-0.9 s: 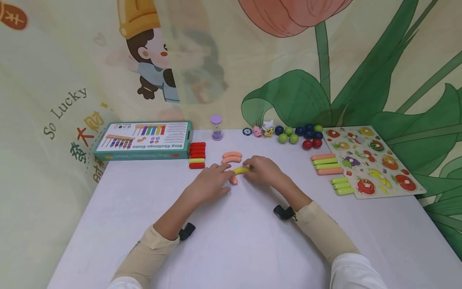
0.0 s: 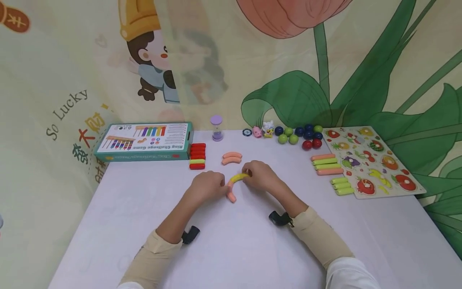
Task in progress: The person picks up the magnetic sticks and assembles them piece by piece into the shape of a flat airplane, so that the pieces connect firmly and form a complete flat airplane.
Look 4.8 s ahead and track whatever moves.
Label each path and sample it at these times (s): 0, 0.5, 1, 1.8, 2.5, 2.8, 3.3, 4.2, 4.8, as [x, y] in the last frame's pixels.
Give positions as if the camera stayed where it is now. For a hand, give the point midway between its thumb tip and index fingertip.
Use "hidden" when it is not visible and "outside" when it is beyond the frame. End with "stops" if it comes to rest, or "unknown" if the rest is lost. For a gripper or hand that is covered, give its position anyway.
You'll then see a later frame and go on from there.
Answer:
yellow curved magnetic stick: [238, 177] [228, 179] [223, 182] [218, 179] [220, 179] [221, 179] [214, 179] stops
pink curved magnetic stick: [230, 194] [223, 201] [220, 207] [216, 204] [220, 205] [221, 204] [216, 203] stops
short red magnetic stick: [197, 166] [197, 166] [197, 166] [237, 175] [237, 178] [232, 176] [228, 176] stops
short lime green magnetic stick: [197, 161] [197, 161] [197, 161] [197, 161] [197, 161] [197, 161] [197, 161] [247, 177] [229, 201]
left hand: [226, 191] [225, 197] [221, 199] [218, 196] [220, 195] [221, 196] [213, 196] stops
right hand: [242, 178] [235, 177] [204, 167] [238, 177] [235, 179] [229, 180] [207, 164] [249, 179] [223, 205]

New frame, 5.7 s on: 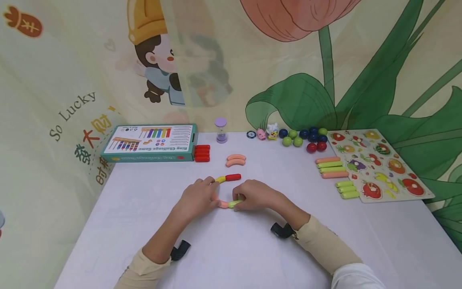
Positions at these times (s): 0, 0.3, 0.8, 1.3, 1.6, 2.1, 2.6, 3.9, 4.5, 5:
red magnetic ball: [311, 148] [311, 148] [311, 148] [307, 148] [276, 163] [243, 171] [250, 174] stops
red magnetic ball: [321, 146] [321, 146] [321, 146] [321, 146] [321, 146] [321, 146] hidden [252, 196] [256, 201] [256, 201]
right hand: [233, 208] [235, 207] [264, 170] [303, 152] [271, 168] [237, 177] [325, 141] [241, 202] [230, 167] [199, 170]

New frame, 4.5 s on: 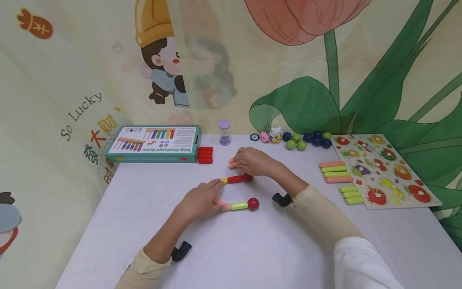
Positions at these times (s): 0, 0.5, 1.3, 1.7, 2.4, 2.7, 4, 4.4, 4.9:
yellow curved magnetic stick: [224, 181] [224, 182] [228, 182] [230, 181] [232, 181] stops
pink curved magnetic stick: [225, 206] [225, 207] [229, 206] [230, 205] [232, 205] stops
pink curved magnetic stick: [233, 166] [233, 166] [233, 166] [233, 166] [233, 166] [233, 166] [233, 166] [235, 163] [272, 150]
short red magnetic stick: [205, 161] [204, 166] [258, 167] [254, 168] [256, 170] stops
green magnetic ball: [291, 145] [291, 145] [291, 145] [291, 145] [291, 145] [290, 142] hidden hidden [258, 158]
right hand: [232, 169] [202, 172] [254, 161] [252, 164] [254, 166] [286, 141] [241, 163] [236, 165] [270, 151]

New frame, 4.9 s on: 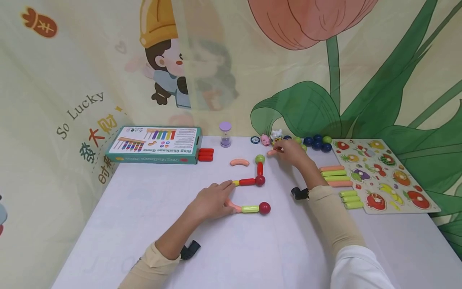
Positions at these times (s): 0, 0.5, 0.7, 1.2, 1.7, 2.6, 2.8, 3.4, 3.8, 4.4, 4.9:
short red magnetic stick: [205, 159] [205, 159] [205, 159] [205, 159] [207, 162] [271, 223] [267, 226] stops
green magnetic ball: [302, 149] [302, 149] [302, 149] [302, 149] [302, 149] [302, 149] [302, 149] [300, 149] [275, 212] [274, 235] [273, 236]
left hand: [236, 200] [235, 200] [235, 200] [231, 204] [229, 208] [232, 202] [236, 199] [239, 199] unknown
right hand: [270, 154] [288, 143] [283, 143] [207, 160] [208, 162] [264, 211] [260, 215] [295, 151] [272, 211] [266, 244] [266, 243]

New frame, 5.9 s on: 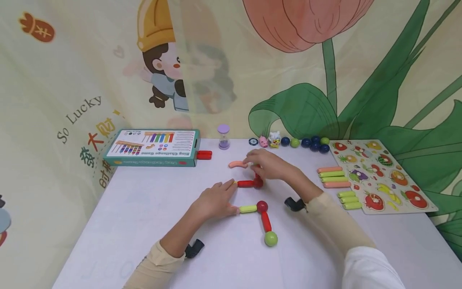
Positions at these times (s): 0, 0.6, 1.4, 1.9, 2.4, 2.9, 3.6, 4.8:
pink curved magnetic stick: [238, 164] [261, 147] [271, 212] [262, 224] [261, 230] stops
short red magnetic stick: [258, 172] [258, 173] [239, 162] [236, 161] stops
short red magnetic stick: [266, 222] [266, 222] [248, 213] [245, 211] stops
red magnetic ball: [262, 207] [262, 207] [246, 198] [243, 197] stops
green magnetic ball: [271, 238] [270, 239] [253, 229] [247, 227] stops
green magnetic ball: [295, 143] [295, 143] [295, 143] [295, 143] [295, 143] [295, 143] [295, 143] [263, 152]
long pink magnetic stick: [330, 169] [330, 169] [330, 169] [330, 169] [330, 169] [330, 169] [322, 168] [320, 165]
left hand: [238, 200] [262, 199] [248, 189] [244, 186] unknown
right hand: [246, 171] [254, 161] [267, 218] [259, 228] [259, 234] [266, 226] [324, 164] [259, 155]

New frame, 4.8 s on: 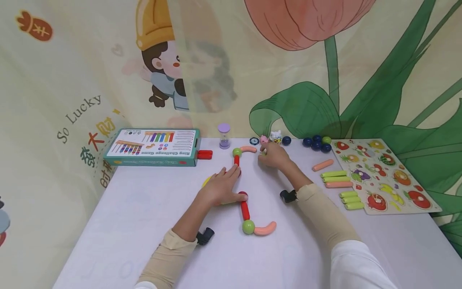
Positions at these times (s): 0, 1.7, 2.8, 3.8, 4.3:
green magnetic ball: [326, 140] [324, 137] [277, 222] stops
long pink magnetic stick: [323, 165] [323, 165] [323, 165] [300, 156] [275, 205]
right hand: [260, 154] [318, 137] [271, 226] [295, 161] [270, 192]

